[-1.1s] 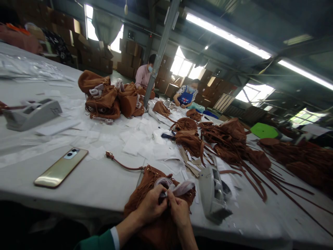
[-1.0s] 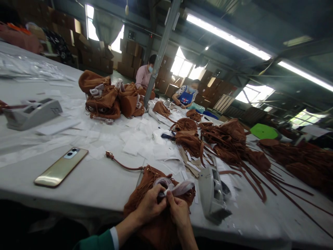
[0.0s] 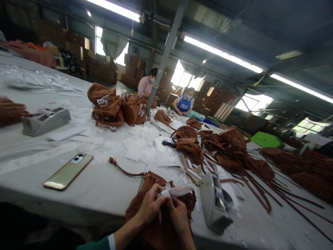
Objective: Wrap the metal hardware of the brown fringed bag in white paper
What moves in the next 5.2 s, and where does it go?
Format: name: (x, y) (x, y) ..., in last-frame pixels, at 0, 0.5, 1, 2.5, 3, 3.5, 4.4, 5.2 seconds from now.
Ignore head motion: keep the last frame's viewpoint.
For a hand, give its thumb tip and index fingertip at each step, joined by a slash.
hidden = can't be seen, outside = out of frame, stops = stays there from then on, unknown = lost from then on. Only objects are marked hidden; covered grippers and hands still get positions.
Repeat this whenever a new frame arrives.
brown fringed bag: (160, 210) (161, 210) (159, 207) (168, 210) (166, 210) (167, 211) (166, 210) (167, 207)
left hand: (165, 195)/(164, 194) (162, 194)/(163, 195) (170, 207)/(168, 198) (175, 179)/(176, 183) (177, 183)/(179, 184) (172, 184)/(171, 190) (176, 188)/(168, 193) (174, 190)/(167, 195)
right hand: (166, 196)/(164, 204) (166, 197)/(163, 203) (167, 201)/(164, 196) (170, 193)/(166, 189) (169, 192)/(171, 186) (176, 193)/(170, 191) (178, 193)/(172, 188) (175, 190)/(169, 191)

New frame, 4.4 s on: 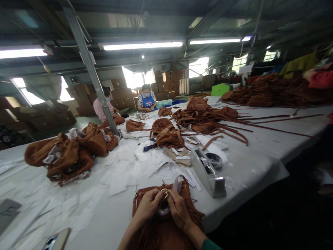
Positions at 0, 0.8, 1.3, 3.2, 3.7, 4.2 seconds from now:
brown fringed bag: (165, 221) (164, 216) (164, 215) hidden hidden (165, 207)
small white paper piece: hidden hidden hidden (230, 156) (232, 163) (216, 161)
left hand: (164, 190)/(161, 200) (162, 195)/(161, 204) (159, 195)/(160, 204) unknown
right hand: (168, 193)/(162, 192) (164, 193)/(161, 197) (161, 195)/(159, 198) (231, 157)/(231, 158) (232, 163)/(235, 165) (214, 159)/(216, 161)

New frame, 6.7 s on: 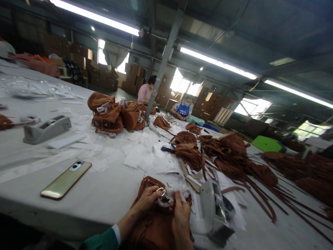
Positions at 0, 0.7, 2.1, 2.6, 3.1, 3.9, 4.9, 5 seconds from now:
brown fringed bag: (157, 217) (158, 218) hidden hidden (155, 225) (164, 223) stops
long white paper strip: hidden hidden hidden hidden (169, 204) (176, 197) (176, 194) (176, 194)
left hand: (163, 191)/(160, 195) (159, 198)/(159, 190) unknown
right hand: (177, 189)/(173, 196) (170, 190)/(168, 202) unknown

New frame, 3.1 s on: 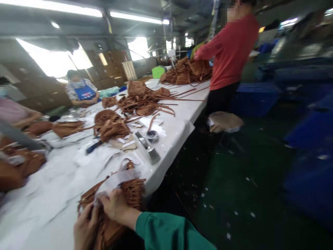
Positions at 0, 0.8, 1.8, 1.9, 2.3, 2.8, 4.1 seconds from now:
brown fringed bag: (114, 208) (109, 205) (112, 203) (112, 202) (110, 203) (109, 202) (112, 201)
long white paper strip: (116, 182) (104, 178) (107, 174) (108, 173) (105, 173) (109, 177) (93, 171)
left hand: (100, 203)/(101, 202) (80, 204)/(81, 195) (77, 204)/(85, 202) (76, 207)/(81, 201) (74, 210)/(83, 209) (79, 205)/(83, 208) (81, 191)/(87, 188)
right hand: (100, 198)/(104, 201) (82, 184)/(88, 200) (86, 188)/(92, 203) (88, 186)/(93, 202) (90, 184)/(94, 200) (91, 192)/(96, 204) (85, 176)/(90, 182)

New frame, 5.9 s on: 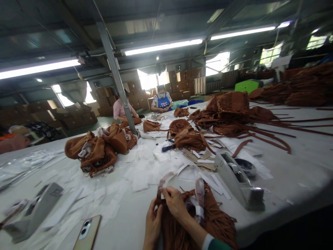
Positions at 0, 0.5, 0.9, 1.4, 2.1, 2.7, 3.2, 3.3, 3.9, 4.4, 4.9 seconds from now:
brown fringed bag: (195, 222) (197, 221) (198, 218) (198, 218) (203, 225) (205, 225) (207, 223) (207, 224) (205, 223) (200, 223) (202, 224)
long white paper strip: (163, 183) (163, 184) (170, 186) (181, 187) (181, 195) (182, 192) (178, 189) (178, 188) (180, 194) (177, 196) (173, 192)
left hand: (163, 205)/(163, 197) (157, 201)/(156, 192) (165, 204)/(166, 199) (165, 207)/(164, 200) (157, 193)/(153, 183) (173, 199)/(175, 211) (179, 194)/(179, 187) (180, 194)/(183, 193) (179, 194)/(177, 204) (170, 206)/(172, 203) unknown
right hand: (163, 187)/(163, 197) (162, 201)/(162, 207) (168, 185)/(167, 194) (197, 168)/(195, 167) (196, 172)/(190, 172) (186, 179)/(181, 177) (182, 184)/(173, 189) (181, 186)/(171, 190) (188, 198)/(178, 187) (193, 185)/(183, 178) (180, 187)/(171, 180)

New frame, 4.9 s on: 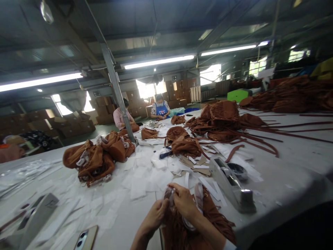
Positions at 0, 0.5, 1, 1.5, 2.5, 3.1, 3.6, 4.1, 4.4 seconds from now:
brown fringed bag: (195, 225) (195, 226) (196, 226) (197, 227) (196, 226) (197, 228) (196, 230) (196, 231) (194, 233)
long white paper strip: (168, 196) (163, 196) (162, 197) (161, 206) (165, 201) (165, 202) (166, 201) (166, 202) (163, 204)
right hand: (175, 191)/(167, 184) (171, 198)/(166, 198) (170, 203)/(162, 202) (165, 201)/(163, 207) (167, 197)/(167, 204) (170, 195)/(169, 202) (167, 198)/(166, 202) (167, 196)/(167, 206) (202, 181)/(202, 182)

